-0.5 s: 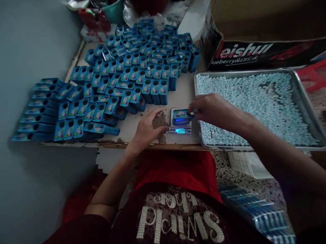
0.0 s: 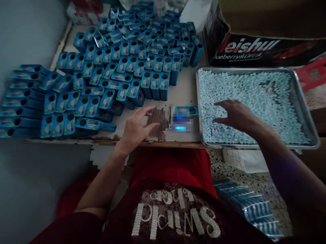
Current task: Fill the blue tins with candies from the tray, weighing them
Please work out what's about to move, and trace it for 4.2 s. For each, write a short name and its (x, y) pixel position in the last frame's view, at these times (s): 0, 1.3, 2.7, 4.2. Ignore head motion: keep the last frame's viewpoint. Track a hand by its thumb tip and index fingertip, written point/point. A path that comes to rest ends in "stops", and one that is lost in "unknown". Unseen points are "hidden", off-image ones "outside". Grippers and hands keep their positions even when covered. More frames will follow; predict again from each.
left hand: (159, 124)/(156, 108) (160, 127)/(159, 110) (165, 122)/(166, 106) (158, 122)/(157, 106)
right hand: (212, 119)/(210, 105) (197, 111)/(187, 105) (205, 100)/(203, 101) (190, 111)/(192, 106)

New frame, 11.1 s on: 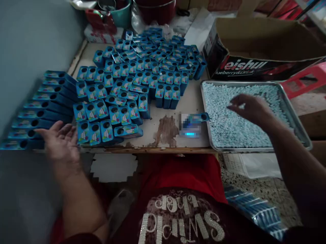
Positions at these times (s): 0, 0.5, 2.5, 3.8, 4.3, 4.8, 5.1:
blue candy tin: (198, 119) (198, 119) (54, 34) (60, 70) stops
blue candy tin: (143, 104) (143, 104) (143, 104) (143, 106) (146, 108) (176, 114) (196, 117)
left hand: (32, 127)/(60, 124) (172, 133)/(164, 119) (62, 40)/(51, 24) (66, 92)/(62, 76) (75, 135)/(68, 121) (103, 131)/(96, 115) (124, 131)/(122, 117)
right hand: (225, 115)/(228, 111) (217, 122)/(213, 118) unknown

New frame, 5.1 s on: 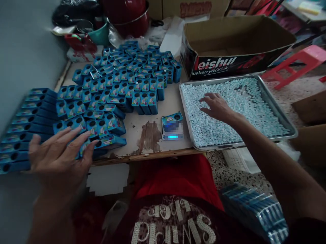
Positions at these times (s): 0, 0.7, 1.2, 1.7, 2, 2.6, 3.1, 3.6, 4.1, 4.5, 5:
blue candy tin: (172, 120) (172, 120) (172, 120) (193, 104) (201, 109) (174, 119) (175, 118) (175, 118) (175, 118) (175, 118) (185, 112)
left hand: (98, 142)/(91, 130) (146, 132)/(149, 122) (165, 134)/(156, 119) (190, 110)/(200, 110) (189, 107)/(197, 104) (175, 125)/(167, 112) (154, 130)/(144, 116) (157, 128)/(150, 113) (164, 127)/(158, 113) (178, 125)/(171, 107) (177, 113)/(189, 107)
right hand: (200, 106)/(199, 99) (214, 117)/(211, 118) (199, 117)/(198, 119) (204, 101)/(200, 112) (205, 103)/(202, 111) (188, 107)/(188, 111) (187, 110)/(189, 106) (202, 112)/(202, 112) (187, 110)/(187, 110) (197, 103)/(197, 102) (192, 108)/(190, 110)

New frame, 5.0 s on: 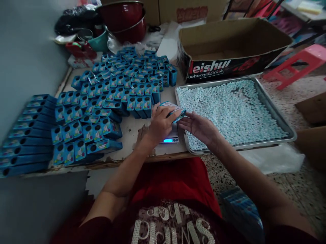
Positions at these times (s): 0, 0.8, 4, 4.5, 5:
blue candy tin: (178, 117) (178, 118) (43, 92) stops
blue candy tin: (57, 134) (57, 134) hidden hidden (168, 124)
right hand: (186, 112)/(184, 114) (180, 114)/(181, 113) (211, 118)/(209, 114) (189, 111)/(184, 109) (194, 118)/(195, 118)

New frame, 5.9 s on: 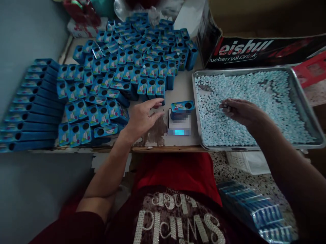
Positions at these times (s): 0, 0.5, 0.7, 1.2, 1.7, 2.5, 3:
left hand: (163, 113)/(164, 99) (172, 120)/(169, 104) (166, 118)/(165, 104) (164, 120)/(164, 110) (164, 124)/(163, 113) (157, 126)/(156, 113) (157, 126)/(155, 114)
right hand: (218, 103)/(223, 105) (194, 105)/(194, 105) (190, 105)/(184, 110) (218, 116)/(217, 110) (215, 112)/(219, 108) (185, 109)/(186, 102) (221, 110)/(224, 106)

